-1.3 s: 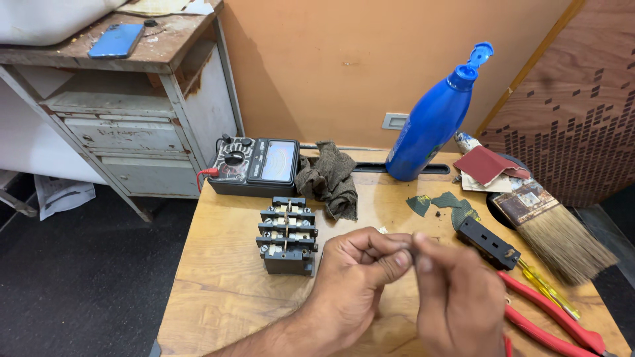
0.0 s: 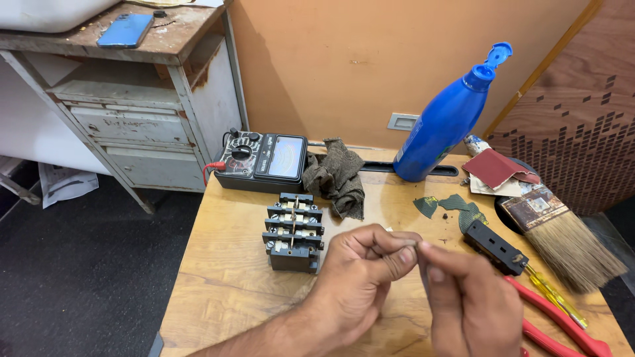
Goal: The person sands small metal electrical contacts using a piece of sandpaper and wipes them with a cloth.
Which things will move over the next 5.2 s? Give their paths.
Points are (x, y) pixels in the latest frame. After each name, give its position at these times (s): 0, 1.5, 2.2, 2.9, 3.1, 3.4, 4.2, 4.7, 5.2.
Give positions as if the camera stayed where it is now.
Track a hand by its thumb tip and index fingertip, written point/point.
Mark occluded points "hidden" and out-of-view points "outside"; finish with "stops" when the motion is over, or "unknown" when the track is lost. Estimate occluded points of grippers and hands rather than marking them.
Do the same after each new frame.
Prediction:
small metal electrical contact: (416, 246) (422, 251) (424, 249) (420, 246) (418, 247) (415, 240) (405, 229) (414, 233) (422, 244)
folded piece of red sandpaper: (424, 270) (428, 263) (430, 259) (428, 256) (425, 254) (422, 263) (412, 259) (440, 257) (428, 248)
left hand: (408, 256)/(402, 253) (416, 261)/(412, 257) (416, 258)/(411, 253) (415, 257)/(410, 254) (414, 257)/(409, 255) (411, 249)/(407, 246) (401, 237)/(394, 236) (401, 234)/(397, 233) (414, 253)/(411, 248)
right hand: (433, 263)/(430, 250) (440, 253)/(440, 239) (443, 248)/(442, 234) (441, 242)/(440, 228) (436, 242)/(434, 228) (435, 250)/(433, 235) (421, 251)/(421, 235) (454, 243)/(452, 232) (437, 238)/(444, 224)

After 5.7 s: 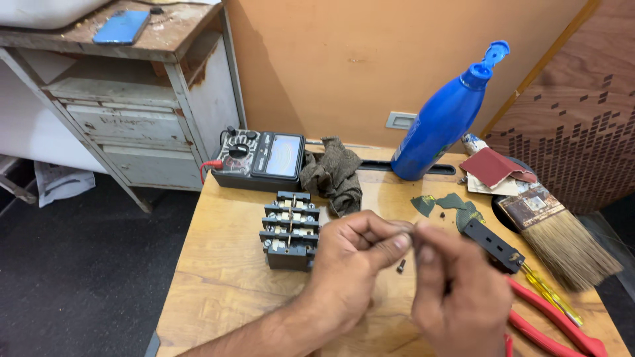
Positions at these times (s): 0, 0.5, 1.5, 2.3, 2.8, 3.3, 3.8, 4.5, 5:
small metal electrical contact: (410, 233) (410, 234) (410, 239) (421, 240) (417, 243) (418, 244) (418, 245) (418, 234) (422, 242)
folded piece of red sandpaper: (415, 254) (415, 256) (415, 261) (436, 251) (422, 265) (422, 260) (422, 259) (442, 270) (428, 259)
right hand: (426, 242)/(430, 228) (427, 247)/(430, 229) (425, 247)/(429, 228) (443, 249)/(439, 221) (429, 244)/(434, 232) (429, 236)/(438, 225) (431, 237)/(439, 227) (457, 235)/(460, 223) (438, 231)/(439, 219)

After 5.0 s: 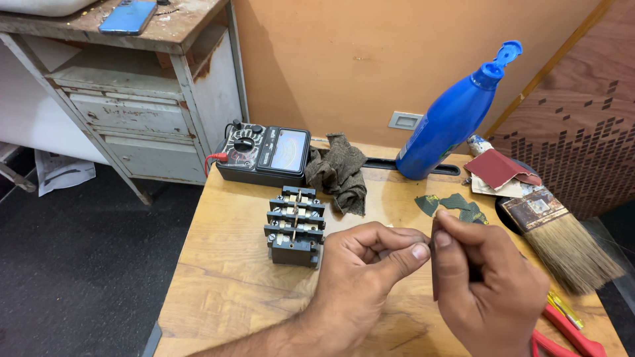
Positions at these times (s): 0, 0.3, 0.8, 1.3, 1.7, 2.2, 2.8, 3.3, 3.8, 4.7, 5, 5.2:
small metal electrical contact: (429, 245) (425, 244) (421, 241) (417, 237) (410, 236) (409, 225) (412, 235) (410, 238) (413, 242) (412, 240) (418, 248) (420, 247)
folded piece of red sandpaper: (435, 262) (429, 268) (425, 262) (420, 257) (415, 253) (418, 267) (421, 262) (423, 269) (423, 266) (422, 271) (427, 259) (467, 258)
left hand: (419, 254)/(419, 248) (415, 253)/(414, 244) (416, 251)/(412, 243) (410, 244)/(410, 240) (408, 242)/(406, 237) (400, 230)/(400, 226) (407, 242)/(401, 238) (407, 246)/(401, 241) (410, 251)/(404, 246) (411, 248)/(406, 245) (414, 256)/(410, 253) (409, 249)/(403, 246)
right hand: (445, 234)/(446, 223) (439, 241)/(443, 229) (435, 247)/(439, 231) (425, 243)/(431, 230) (420, 232)/(428, 223) (421, 244)/(418, 232) (429, 236)/(427, 223) (428, 241)/(423, 225) (430, 238)/(427, 225) (432, 245)/(427, 231) (433, 235)/(427, 224) (472, 225)/(461, 208)

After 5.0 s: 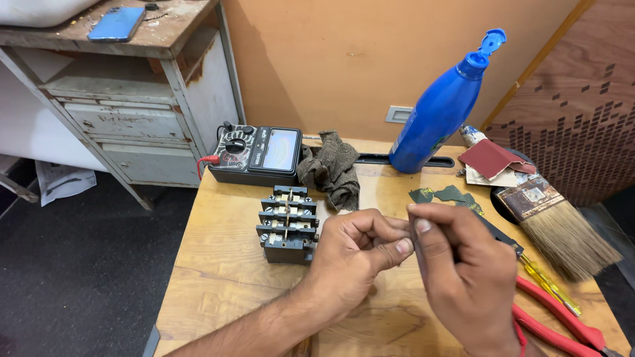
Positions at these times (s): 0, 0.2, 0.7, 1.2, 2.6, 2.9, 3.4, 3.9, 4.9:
folded piece of red sandpaper: (419, 249) (458, 246) (414, 273) (421, 272) (413, 269) (415, 260) (418, 255) stops
right hand: (424, 225)/(418, 214) (462, 213)/(451, 196) (422, 242)/(421, 230) (427, 239)/(423, 229) (420, 240)/(420, 226) (424, 231)/(427, 218) (427, 229)/(425, 218) (426, 232)/(419, 220) (427, 230)/(425, 217)

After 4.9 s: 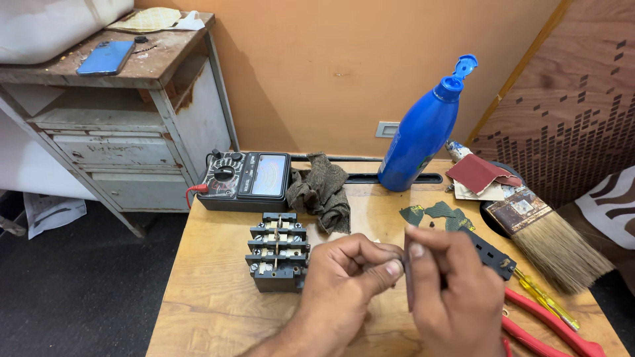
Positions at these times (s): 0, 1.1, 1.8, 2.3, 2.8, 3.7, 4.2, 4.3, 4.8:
small metal electrical contact: (402, 260) (398, 251) (397, 251) (390, 241) (397, 245) (391, 249) (393, 253) (391, 252) (389, 249)
folded piece of red sandpaper: (409, 273) (409, 285) (410, 278) (439, 272) (413, 276) (401, 278) stops
left hand: (399, 267)/(397, 261) (393, 262)/(389, 256) (396, 260)/(393, 257) (377, 238)/(374, 240) (385, 247)/(381, 243) (388, 255)/(384, 250) (390, 261)/(387, 256) (389, 260)/(386, 255) (386, 255)/(385, 253)
right hand: (418, 249)/(415, 235) (416, 256)/(411, 244) (414, 251)/(409, 237) (442, 242)/(428, 229) (416, 253)/(409, 240) (407, 249)/(407, 238) (408, 253)/(403, 237) (409, 254)/(402, 239) (403, 253)/(402, 238)

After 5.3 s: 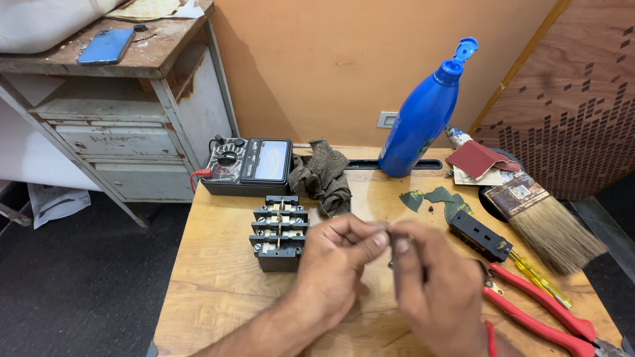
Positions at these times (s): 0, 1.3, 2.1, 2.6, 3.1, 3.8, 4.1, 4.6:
small metal electrical contact: (387, 231) (329, 169) (351, 191) (366, 192) (366, 194) (368, 197) (373, 198) (355, 194)
dirty grey-brown cloth: (320, 177) (345, 176) (363, 196) (378, 196) (375, 206) (362, 208) (383, 216) (391, 193)
left hand: (383, 238)/(381, 236) (313, 170)/(317, 168) (345, 189)/(348, 191) (359, 201)/(361, 184) (355, 197)/(353, 185) (362, 202)/(362, 198) (367, 208)/(364, 204) (350, 199)/(351, 203)
right hand: (404, 238)/(399, 224) (359, 175)/(356, 166) (365, 191)/(373, 182) (388, 183)/(399, 175) (385, 196)/(391, 174) (376, 209)/(369, 177) (387, 198)/(383, 189) (413, 151)/(406, 157)

